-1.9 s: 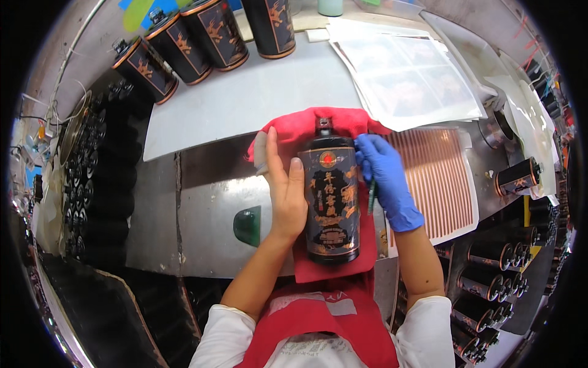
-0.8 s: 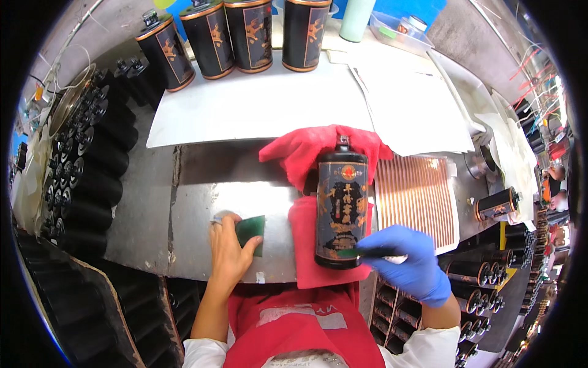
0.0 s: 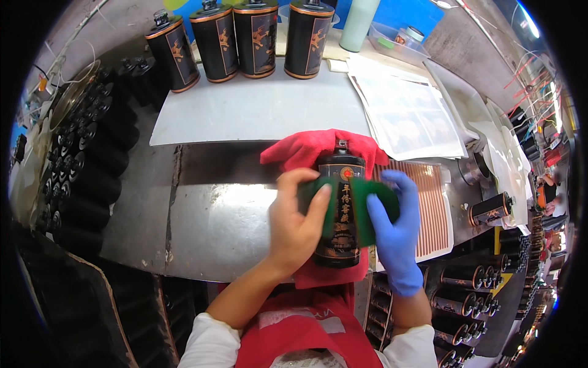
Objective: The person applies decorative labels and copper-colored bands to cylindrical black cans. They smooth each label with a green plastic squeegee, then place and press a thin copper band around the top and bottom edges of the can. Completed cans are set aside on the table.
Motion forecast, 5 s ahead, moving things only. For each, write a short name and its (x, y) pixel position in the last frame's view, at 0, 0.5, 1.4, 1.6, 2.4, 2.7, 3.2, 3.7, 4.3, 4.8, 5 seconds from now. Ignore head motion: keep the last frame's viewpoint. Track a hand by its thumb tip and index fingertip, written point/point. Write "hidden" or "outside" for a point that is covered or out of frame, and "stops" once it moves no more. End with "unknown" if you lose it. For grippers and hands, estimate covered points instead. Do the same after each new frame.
black labeled bottle: (340, 208) (340, 208) (340, 208) (340, 208) (340, 208) (340, 208) (327, 210) (337, 206) (346, 209) (344, 204) (341, 210)
green plastic squeegee: (372, 207) (371, 211) (373, 216) (372, 227) (355, 254) (366, 197) (357, 266) (331, 265) (367, 193) (329, 248) (353, 278)
green plastic squeegee: (317, 202) (311, 202) (315, 224) (310, 229) (259, 229) stops
left hand: (323, 190)/(313, 179) (305, 184)/(299, 179) (314, 215)/(304, 202) (311, 220)/(303, 210) (257, 221)/(251, 211) (317, 275)/(292, 222) (304, 257)/(301, 222) (315, 262)/(304, 235) (336, 270)/(304, 236) (337, 273)/(306, 231) (335, 271)/(307, 231)
right hand: (371, 204)/(382, 183) (374, 194)/(375, 185) (374, 211)/(384, 193) (372, 220)/(381, 204) (364, 260)/(373, 257) (369, 199)/(368, 186) (361, 262)/(367, 255) (347, 268)/(344, 258) (363, 214)/(374, 205) (347, 266)/(336, 258) (348, 281)/(352, 267)

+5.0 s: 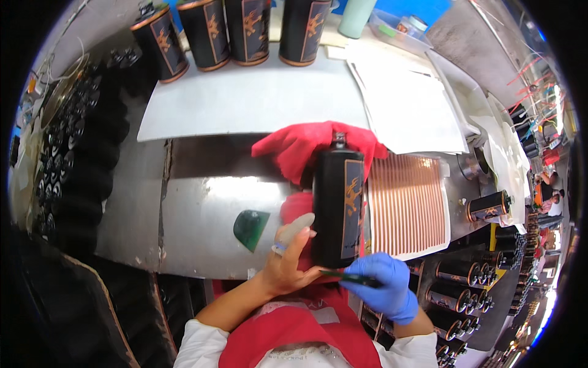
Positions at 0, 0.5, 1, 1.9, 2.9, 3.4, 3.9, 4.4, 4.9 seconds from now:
black labeled bottle: (337, 204) (334, 200) (326, 204) (315, 205) (335, 203) stops
green plastic squeegee: (349, 277) (335, 270) (444, 252) (445, 221) (470, 236) (466, 239) (434, 222) (417, 192) (415, 190)
thin copper band: hidden hidden hidden (440, 190) (422, 213) (399, 215) (374, 199) (359, 164) (358, 166)
left hand: (330, 267)/(301, 228) (336, 262)/(310, 211) (335, 260)/(317, 200) (323, 254)/(310, 199) (338, 268)/(332, 227) (349, 140)/(368, 223) (337, 195)/(337, 198) (323, 159)/(321, 159) (322, 161)/(318, 161)
right hand: (344, 280)/(347, 266) (349, 273)/(350, 263) (451, 230)/(453, 231) (444, 201)/(443, 203) (448, 222)/(433, 212) (441, 218)/(428, 208) (409, 208)/(404, 203) (395, 169)/(396, 171) (394, 168)/(394, 170)

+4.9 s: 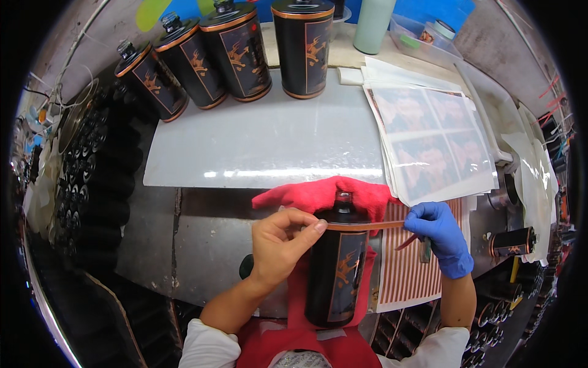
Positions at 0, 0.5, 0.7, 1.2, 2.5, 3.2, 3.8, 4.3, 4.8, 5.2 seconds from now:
black labeled bottle: (336, 264) (336, 264) (336, 264) (350, 267) (332, 268) (332, 263) (329, 262) (345, 269) (332, 256) (327, 256)
green plastic squeegee: (425, 250) (425, 249) (426, 250) (421, 249) (394, 255) (394, 252) (407, 272) (364, 281) (388, 280) (392, 277)
thin copper band: (364, 226) (368, 225) (367, 226) (370, 221) (355, 226) (340, 225) (336, 226) (354, 228) (339, 229) (342, 224)
left hand: (321, 225)/(317, 225) (324, 224)/(316, 221) (320, 219)/(313, 214) (316, 220)/(303, 217) (322, 325)/(315, 291) (328, 327)/(326, 294) (330, 339)/(321, 285) (344, 251)/(345, 214) (348, 302)/(348, 275) (343, 316)/(357, 292)
right hand: (406, 224)/(407, 225) (409, 223)/(408, 223) (410, 224)/(410, 225) (406, 222)/(405, 223) (371, 225)/(376, 226) (372, 220)/(373, 223) (367, 250)/(374, 230) (360, 231)/(367, 221) (369, 235)/(364, 235) (374, 226)/(371, 227)

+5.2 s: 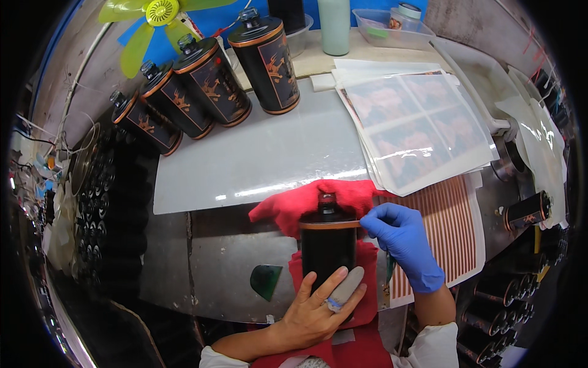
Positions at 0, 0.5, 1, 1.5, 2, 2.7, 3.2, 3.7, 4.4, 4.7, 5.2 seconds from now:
green plastic squeegee: (390, 270) (375, 271) (382, 270) (400, 281) (411, 276) (407, 256) (406, 254) (381, 261) (375, 236) (381, 227) (370, 231)
left hand: (350, 315)/(360, 289) (352, 333)/(351, 294) (320, 318)/(300, 263) (328, 225)/(297, 183) (322, 215)/(293, 176) (313, 213)/(288, 177) (321, 218)/(293, 175) (336, 226)/(297, 173) (352, 327)/(357, 305) (344, 313)/(362, 299) (336, 318)/(319, 288)
right hand: (362, 221)/(361, 223) (345, 223)/(349, 226) (360, 219)/(363, 223) (404, 219)/(378, 242) (420, 219)/(399, 240) (416, 205)/(392, 222) (415, 201)/(390, 221) (388, 208)/(371, 226) (376, 230)/(384, 200) (381, 215)/(391, 194) (368, 223)/(375, 202)

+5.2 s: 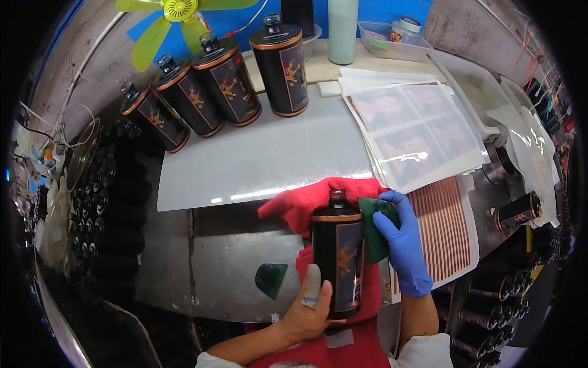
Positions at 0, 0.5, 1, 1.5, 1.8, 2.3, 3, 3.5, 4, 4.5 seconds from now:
black labeled bottle: (337, 258) (331, 250) (331, 257) (330, 257) (334, 256) (338, 257) (340, 245) (338, 255) stops
green plastic squeegee: (376, 225) (354, 225) (349, 221) (370, 223) (375, 233) (385, 234) (379, 227) (376, 248) (390, 319) (406, 342)
thin copper band: (336, 218) (324, 215) (320, 215) (331, 215) (338, 214) (339, 217) (340, 219) (342, 214) (340, 209) (340, 209)
thin copper band: hidden hidden hidden hidden hidden hidden hidden hidden (397, 283) (403, 298)
left hand: (342, 313)/(329, 281) (355, 310)/(359, 284) (353, 313)/(365, 295) (344, 314)/(342, 289) (339, 315)/(314, 276) (342, 327)/(333, 283) (357, 259)/(329, 197) (342, 320)/(312, 252) (335, 340)/(320, 289) (325, 342)/(312, 293)
right hand: (375, 217)/(380, 199) (356, 221)/(362, 199) (359, 216)/(367, 197) (374, 214)/(381, 197) (375, 218)/(378, 206) (384, 222)/(385, 208) (376, 223)/(378, 203) (387, 240)/(388, 228) (400, 288)/(397, 294) (410, 316)/(407, 305)

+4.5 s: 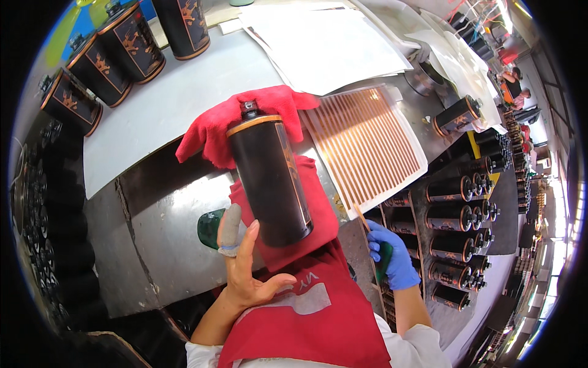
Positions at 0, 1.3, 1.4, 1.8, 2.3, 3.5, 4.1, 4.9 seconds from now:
green plastic squeegee: (383, 260) (389, 223) (388, 217) (384, 213) (383, 213) (372, 229) (381, 230) (353, 243)
thin copper band: (360, 216) (330, 226) (327, 224) (326, 217) (324, 217) (308, 233) (314, 232) (302, 238)
left hand: (294, 281)/(256, 227) (286, 259)/(282, 257) (287, 255)/(281, 254) (290, 244)/(283, 248) (287, 242)/(261, 230) (290, 252)/(228, 210) (301, 233)/(282, 186) (307, 237)/(275, 195)
right hand: (375, 231)/(368, 222) (369, 200)/(370, 201) (368, 195)/(369, 196) (368, 189)/(369, 190) (367, 188)/(368, 188) (349, 205)/(352, 204) (353, 209)/(355, 207) (322, 223)/(323, 222)

